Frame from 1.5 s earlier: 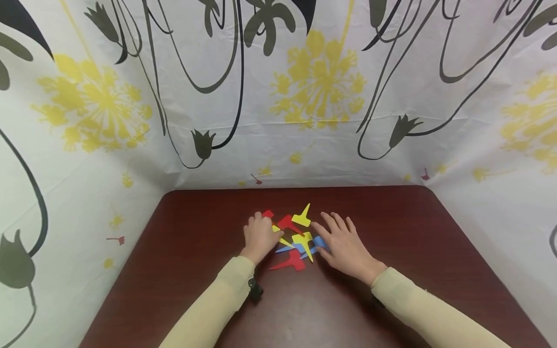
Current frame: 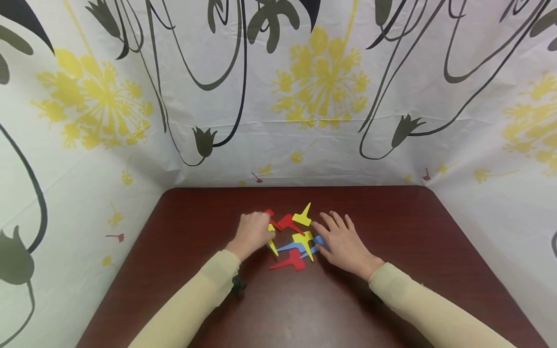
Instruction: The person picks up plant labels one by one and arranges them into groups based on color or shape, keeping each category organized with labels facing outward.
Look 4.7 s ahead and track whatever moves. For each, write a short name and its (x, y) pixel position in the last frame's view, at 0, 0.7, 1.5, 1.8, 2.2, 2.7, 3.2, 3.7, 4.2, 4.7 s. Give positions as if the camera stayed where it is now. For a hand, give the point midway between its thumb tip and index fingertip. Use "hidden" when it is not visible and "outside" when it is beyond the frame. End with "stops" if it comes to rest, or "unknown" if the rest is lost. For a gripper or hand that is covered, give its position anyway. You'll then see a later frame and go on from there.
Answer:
yellow plant label: (272, 242) (243, 248) (221, 256) (212, 256) stops
yellow plant label: (305, 241) (305, 241) (305, 241) (305, 241) (305, 241) (305, 241) (305, 241) (303, 241) (306, 237) (300, 225)
blue plant label: (318, 242) (318, 242) (318, 242) (318, 242) (318, 242) (318, 242) (318, 242) (318, 242) (319, 250) (311, 255)
left hand: (275, 233) (250, 239) (232, 250) (225, 251) (220, 253) (219, 252) (211, 260) (209, 267) stops

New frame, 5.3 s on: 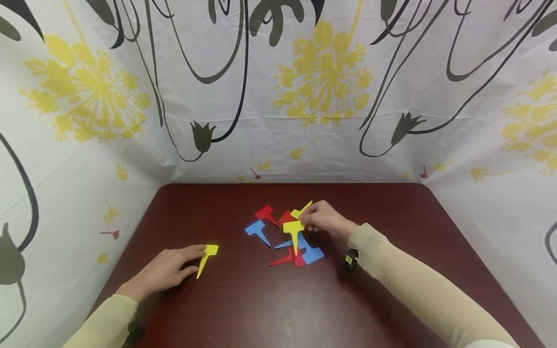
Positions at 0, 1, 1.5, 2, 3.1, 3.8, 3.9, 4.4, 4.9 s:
yellow plant label: (293, 231) (264, 240) (247, 245) (235, 251) (226, 255) stops
left hand: (207, 262) (209, 263) (208, 263) (208, 263) (207, 264) (223, 268) (227, 269) (231, 269) (233, 269)
right hand: (306, 221) (277, 230) (262, 236) (248, 241) (237, 247) (254, 231) (263, 226) (294, 213) (310, 210)

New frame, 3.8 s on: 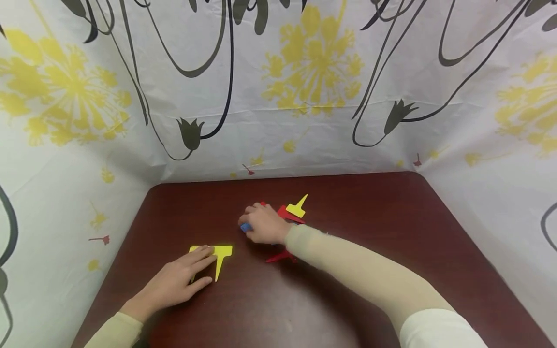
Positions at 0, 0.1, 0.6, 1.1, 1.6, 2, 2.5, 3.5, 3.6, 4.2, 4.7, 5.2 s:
yellow plant label: (297, 208) (297, 208) (297, 208) (297, 209) (299, 209) (301, 208) (295, 199) (273, 209) (268, 213) (248, 236) (241, 247) (243, 253)
right hand: (248, 229) (257, 223) (288, 208) (305, 205) (309, 207) (313, 207) (309, 197) (279, 203) (274, 209) (257, 237) (252, 249) (247, 264)

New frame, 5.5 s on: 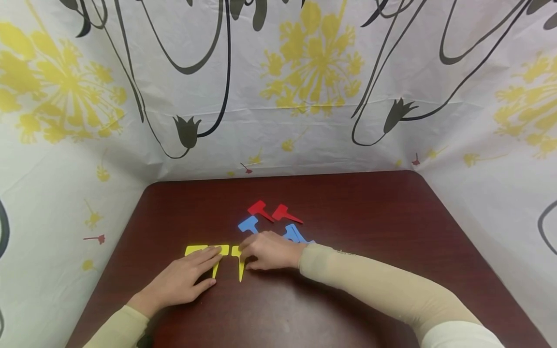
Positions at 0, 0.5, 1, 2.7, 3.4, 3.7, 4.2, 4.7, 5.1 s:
right hand: (248, 265) (248, 258) (247, 257) (271, 263) (273, 244) (269, 243) (267, 256) (272, 271) (272, 276)

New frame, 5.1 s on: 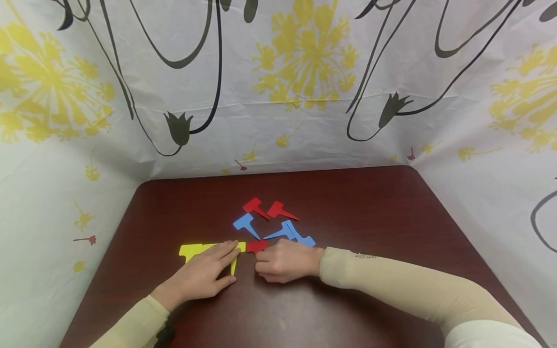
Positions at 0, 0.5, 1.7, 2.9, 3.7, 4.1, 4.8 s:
red plant label: (254, 206) (254, 206) (254, 206) (253, 206) (254, 205) (256, 206) (266, 207)
left hand: (243, 265) (242, 264) (250, 264) (260, 266) stops
right hand: (267, 274) (262, 265) (262, 249) (269, 218) (268, 210) (268, 205) (278, 207)

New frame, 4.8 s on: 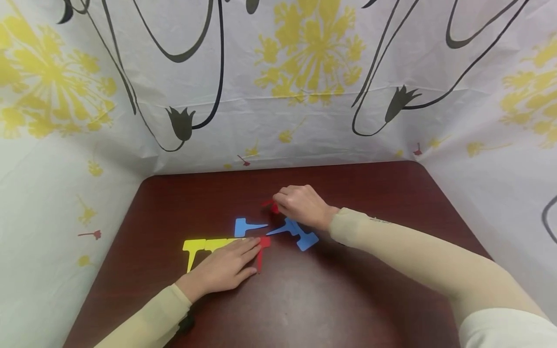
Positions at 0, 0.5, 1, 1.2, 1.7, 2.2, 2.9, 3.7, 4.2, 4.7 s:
red plant label: (269, 204) (272, 216) (276, 229) (278, 234) (279, 238) (280, 240) stops
right hand: (281, 204) (290, 217) unknown

